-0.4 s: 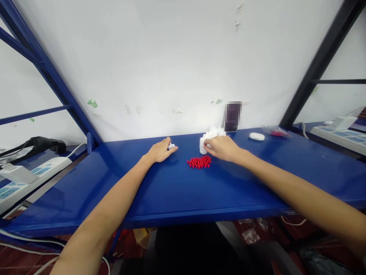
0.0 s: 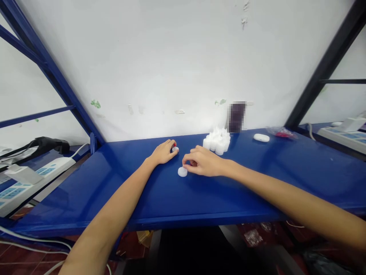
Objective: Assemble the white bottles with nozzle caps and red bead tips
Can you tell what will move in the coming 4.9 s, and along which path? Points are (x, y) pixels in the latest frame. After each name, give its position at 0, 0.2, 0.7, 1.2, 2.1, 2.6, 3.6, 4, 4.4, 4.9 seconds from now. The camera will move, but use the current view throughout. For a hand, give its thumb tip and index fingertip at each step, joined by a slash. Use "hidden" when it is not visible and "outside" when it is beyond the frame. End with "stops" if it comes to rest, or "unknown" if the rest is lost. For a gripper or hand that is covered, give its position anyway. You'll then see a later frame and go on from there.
white nozzle cap: (182, 171) (183, 175) (183, 175) (183, 175) (188, 164) (190, 161) (191, 164) (176, 146) (173, 139) (178, 146)
red bead tip: hidden hidden hidden hidden hidden (189, 155) (177, 145) (173, 142) (170, 136) (177, 142)
left hand: (178, 150)/(177, 148) (179, 149)/(177, 148) (169, 140)/(170, 139) (183, 173)/(183, 165) (190, 167)/(186, 166) (198, 165)/(189, 170) (200, 166)/(185, 171) (180, 148)/(177, 149) (176, 140)/(176, 140) (181, 148)/(178, 149)
right hand: (186, 166)/(187, 167) (185, 159)/(187, 162) (190, 161)/(193, 162) (192, 161)/(195, 163) (191, 169)/(183, 160) (190, 165)/(186, 156) (189, 167)/(194, 164) (203, 147)/(206, 141) (218, 142)/(219, 140) (221, 143)/(222, 145)

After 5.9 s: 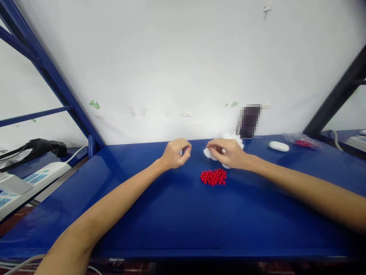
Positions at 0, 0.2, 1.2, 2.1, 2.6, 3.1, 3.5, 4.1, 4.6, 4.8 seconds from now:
white nozzle cap: (208, 153) (210, 155) (237, 160) (216, 145) (215, 146) (216, 147) (216, 146) (211, 143) stops
left hand: (190, 149)/(190, 152) (199, 162)/(197, 167) (224, 166)/(219, 169) (213, 134)/(210, 143) (210, 129)/(209, 137) (215, 132)/(213, 139) (218, 147)/(217, 142) (210, 145)/(219, 131) (207, 143)/(213, 133) (208, 145)/(214, 134)
right hand: (211, 150)/(207, 151) (211, 151)/(208, 152) (232, 156)/(232, 159) (218, 143)/(212, 140) (213, 144)/(216, 132) (212, 146)/(218, 136) (212, 145)/(218, 137) (212, 139)/(210, 124) (208, 150)/(209, 141) (208, 148)/(213, 144)

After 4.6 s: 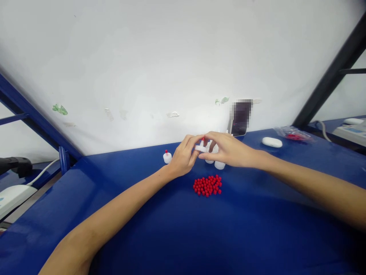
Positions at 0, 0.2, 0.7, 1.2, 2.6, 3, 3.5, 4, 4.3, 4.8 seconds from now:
white nozzle cap: (201, 147) (202, 148) (205, 148) (210, 160) (166, 150) (167, 154) stops
white nozzle cap: hidden hidden hidden hidden hidden hidden hidden hidden (214, 148) (204, 145)
red bead tip: (202, 139) (203, 140) (206, 141) (208, 151) (163, 145) (166, 148) stops
left hand: (198, 149)/(204, 136) (199, 150)/(205, 137) (201, 151)/(208, 140) (207, 164)/(208, 147) (166, 147)/(166, 148) (168, 151)/(170, 148) (195, 177)/(200, 177) (196, 179)/(198, 180) (196, 174)/(197, 178) (195, 173)/(197, 175)
right hand: (199, 157)/(200, 145) (200, 155)/(205, 148) (205, 153)/(208, 146) (212, 163)/(213, 157) (226, 157)/(234, 158) (226, 157)/(226, 159) (226, 156)/(223, 155) (217, 148)/(222, 151) (211, 146)/(223, 151) (207, 144)/(206, 143)

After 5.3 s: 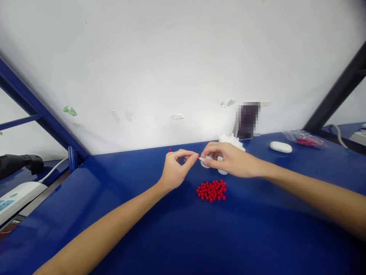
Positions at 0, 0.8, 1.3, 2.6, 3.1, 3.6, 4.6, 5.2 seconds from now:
white nozzle cap: (206, 162) (202, 160) (196, 165) (186, 165) (183, 164) (180, 163) stops
white nozzle cap: hidden hidden hidden (212, 165) (212, 169) (207, 173) (197, 174) outside
red bead tip: (198, 156) (198, 150) (194, 159) hidden hidden (180, 158) stops
left hand: (196, 155)/(198, 157) (201, 169)/(199, 149) (198, 166)/(195, 167) (187, 163)/(184, 159) (191, 168)/(199, 172) (201, 182)/(202, 184) (199, 177)/(197, 179) (192, 186)/(190, 189)
right hand: (203, 162)/(203, 163) (199, 154)/(200, 163) (197, 168)/(202, 175) (218, 161)/(217, 161) (218, 166)/(217, 167) (212, 168)/(212, 171) (201, 166)/(201, 169) outside

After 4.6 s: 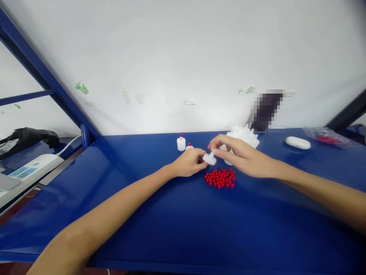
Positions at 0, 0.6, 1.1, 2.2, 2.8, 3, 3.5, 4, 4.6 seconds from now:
white nozzle cap: (210, 158) (211, 265) (199, 230) hidden outside (248, 264) (199, 199) (203, 197) (203, 187)
red bead tip: hidden (201, 174) (201, 194) (202, 188) (197, 177) (189, 166) (196, 178) (198, 178) (200, 172)
left hand: (209, 163)/(206, 165) (203, 170)/(200, 173) (206, 188)/(199, 194) (204, 182)/(201, 189) (198, 170)/(195, 178) (189, 161)/(188, 169) (198, 172)/(196, 180) (197, 170)/(195, 177) (200, 182)/(203, 174)
right hand: (215, 151)/(214, 154) (210, 252)/(210, 256) (200, 216)/(198, 217) unknown

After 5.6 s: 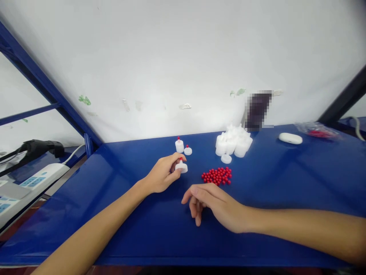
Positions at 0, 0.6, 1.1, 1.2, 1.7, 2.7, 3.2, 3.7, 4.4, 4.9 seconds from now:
white nozzle cap: (181, 167) (180, 127) (186, 134) (189, 139) (189, 148) stops
white nozzle cap: (226, 158) (226, 158) (226, 158) (226, 158) (226, 158) (226, 158) (218, 155) (211, 159) (208, 170) (207, 167)
red bead tip: (181, 160) (179, 122) hidden hidden hidden (187, 143) stops
left hand: (183, 169)/(181, 168) (186, 124)/(181, 127) (185, 132)/(183, 137) (188, 136)/(185, 139) (189, 141)/(186, 140) (199, 169)/(198, 167) (202, 176)/(203, 172) (199, 175)/(198, 176) (199, 164)/(197, 168) (197, 158)/(195, 164)
right hand: (190, 186)/(184, 206) (189, 191)/(187, 212) (192, 188)/(190, 215) (192, 189)/(191, 216) (191, 193)/(193, 217) (232, 151)/(232, 153) (220, 150)/(225, 155) (213, 160)/(209, 158) (202, 187)/(212, 174) (198, 180)/(210, 172)

